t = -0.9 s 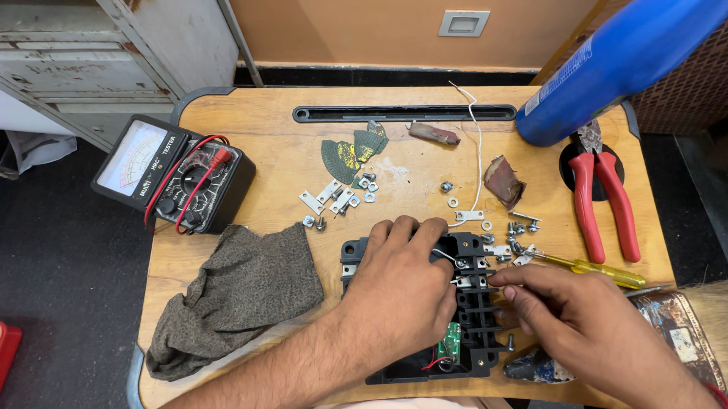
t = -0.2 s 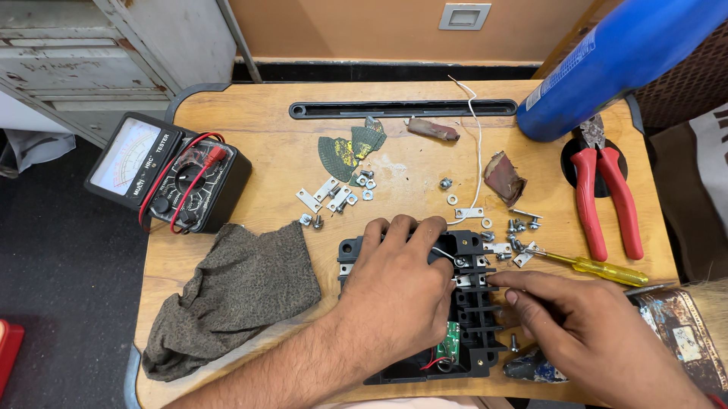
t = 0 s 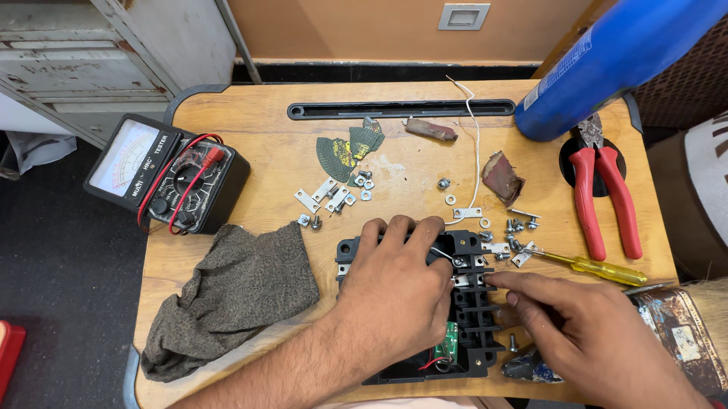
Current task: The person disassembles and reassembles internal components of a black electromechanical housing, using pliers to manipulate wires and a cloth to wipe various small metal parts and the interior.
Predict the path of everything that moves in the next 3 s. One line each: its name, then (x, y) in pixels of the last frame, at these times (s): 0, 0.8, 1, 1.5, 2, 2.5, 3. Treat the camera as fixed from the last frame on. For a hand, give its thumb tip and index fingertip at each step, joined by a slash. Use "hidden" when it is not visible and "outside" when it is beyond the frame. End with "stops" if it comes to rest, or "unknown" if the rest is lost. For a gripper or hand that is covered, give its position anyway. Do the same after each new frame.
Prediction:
left hand: (437, 297)/(425, 288) (442, 296)/(426, 283) (443, 293)/(430, 277) (441, 281)/(436, 265) (438, 287)/(436, 267) (439, 296)/(429, 282) (437, 295)/(431, 281)
right hand: (523, 309)/(497, 278) (550, 293)/(537, 267) (581, 256)/(586, 238) (537, 235)/(544, 224) (522, 238)/(527, 224) (537, 252)/(545, 237) (530, 236)/(542, 223)

